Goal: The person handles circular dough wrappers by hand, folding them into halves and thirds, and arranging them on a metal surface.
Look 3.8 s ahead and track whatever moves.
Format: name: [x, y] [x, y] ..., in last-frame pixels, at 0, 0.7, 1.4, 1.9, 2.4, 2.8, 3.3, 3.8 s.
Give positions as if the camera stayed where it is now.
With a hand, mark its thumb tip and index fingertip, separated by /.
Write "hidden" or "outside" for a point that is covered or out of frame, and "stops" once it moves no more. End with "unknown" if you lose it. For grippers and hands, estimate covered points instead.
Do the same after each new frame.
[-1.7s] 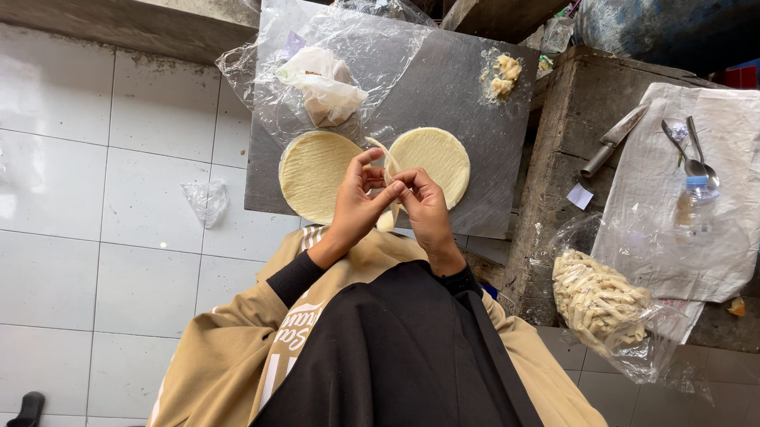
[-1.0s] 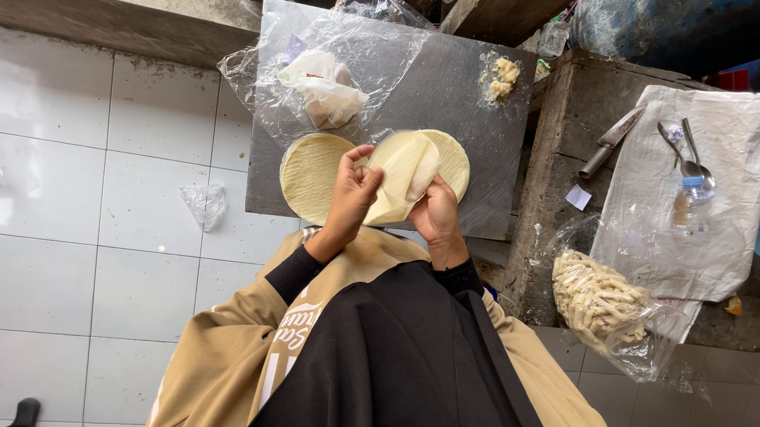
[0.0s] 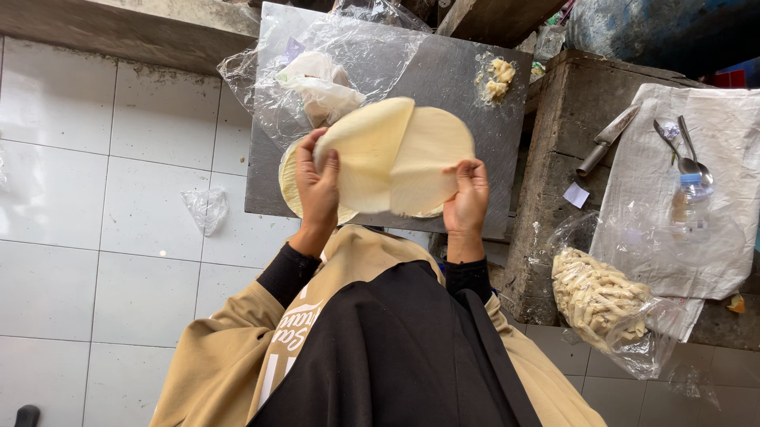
thin round dough wrapper: [430, 160] [488, 208] [417, 165] [429, 167] [437, 165] [437, 165] [437, 165] hidden
thin round dough wrapper: [362, 154] [269, 171] [280, 180] [295, 176] [300, 175] [374, 177] [398, 182] [430, 166]
left hand: [336, 151]/[327, 133] [241, 147]/[221, 132] [250, 151]/[230, 135] [269, 147]/[251, 130] [290, 147]/[275, 128] [367, 165]/[352, 140] [369, 177]/[368, 164] [396, 164]/[391, 146]
right hand: [464, 163]/[459, 164] [515, 174]/[512, 180] [449, 152]/[453, 155] [455, 159]/[463, 162] [462, 161]/[475, 163] [376, 204]/[376, 171] [430, 179]/[421, 168] [470, 175]/[462, 174]

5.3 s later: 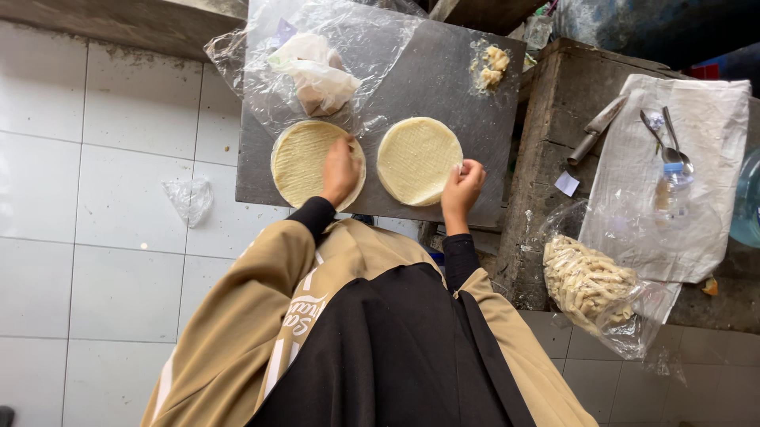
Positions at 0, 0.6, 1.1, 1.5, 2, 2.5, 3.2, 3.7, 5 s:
stack of round dough wrappers: [311, 165] [284, 159] [268, 159] [319, 211] [355, 213] [308, 224] [328, 229] [189, 191] [228, 170]
thin round dough wrapper: hidden hidden hidden hidden hidden hidden [382, 192] [490, 187] [408, 163]
left hand: [355, 159]/[348, 137] [267, 183]/[247, 173] [328, 181]/[293, 146] [331, 183]/[319, 158] [365, 215]/[369, 197] [344, 194]/[334, 175] [322, 185]/[319, 160] [196, 168]/[182, 145] [207, 160]/[196, 139]
right hand: [452, 167]/[458, 163] [321, 196]/[322, 195] [327, 164]/[327, 160] [359, 183]/[358, 179] [389, 189]/[392, 175] [345, 220]/[377, 200] [413, 166]/[407, 172] [500, 155]/[490, 158] [448, 155]/[450, 157]

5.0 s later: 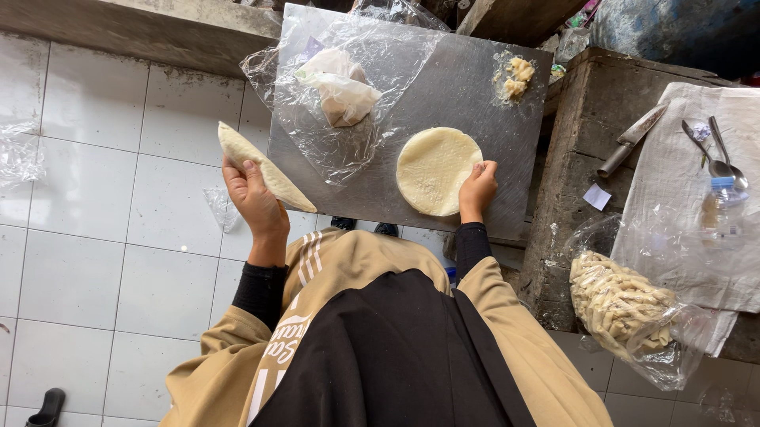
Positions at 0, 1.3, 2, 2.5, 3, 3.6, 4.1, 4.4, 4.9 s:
stack of round dough wrappers: [266, 168] [388, 184] [386, 190] [261, 166] [270, 170] [274, 161] [311, 164] [377, 170] [381, 175]
thin round dough wrapper: [438, 171] [437, 186] [437, 186] [437, 186] hidden hidden hidden hidden hidden
thin round dough wrapper: hidden hidden [419, 199] [500, 202] [430, 172] [437, 176] stops
left hand: [246, 162]/[237, 142] [390, 197]/[389, 182] [359, 182]/[352, 149] [233, 156]/[216, 128] [229, 158]/[206, 134] [245, 154]/[225, 129] [313, 163]/[296, 138] [373, 175]/[361, 150] [386, 182]/[378, 151]
right hand: [479, 163]/[481, 166] [404, 195]/[401, 193] [446, 167]/[435, 169] [538, 172]/[526, 174] [476, 153]/[469, 155] [469, 162]/[471, 161] [455, 155]/[469, 148] [377, 198]/[384, 178] [393, 204]/[398, 177]

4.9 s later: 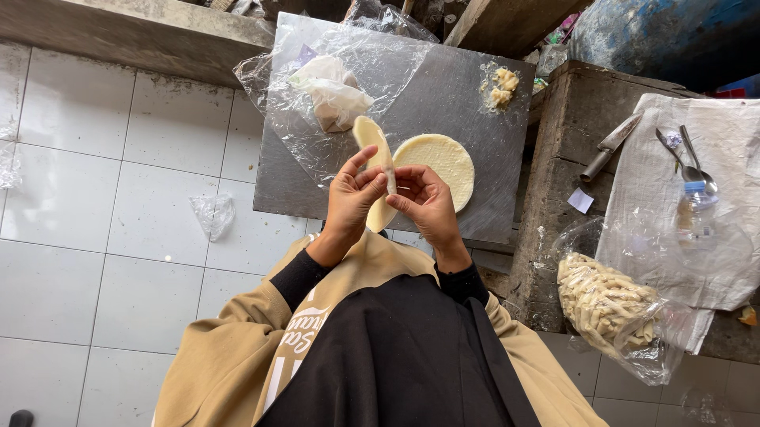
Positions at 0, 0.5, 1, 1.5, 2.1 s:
stack of round dough wrappers: [378, 171] [374, 172] [382, 172] [383, 192] [295, 162]
thin round dough wrapper: hidden hidden [400, 174] [403, 195] [501, 176]
left hand: [383, 177]/[375, 149] [379, 175]/[377, 154] [387, 181]/[380, 155] [364, 172]/[375, 156] [278, 143]/[273, 130]
right hand: [390, 198]/[395, 173] [387, 200]/[392, 173] [412, 176]/[406, 176] [420, 167]/[402, 165] [528, 164]/[517, 161]

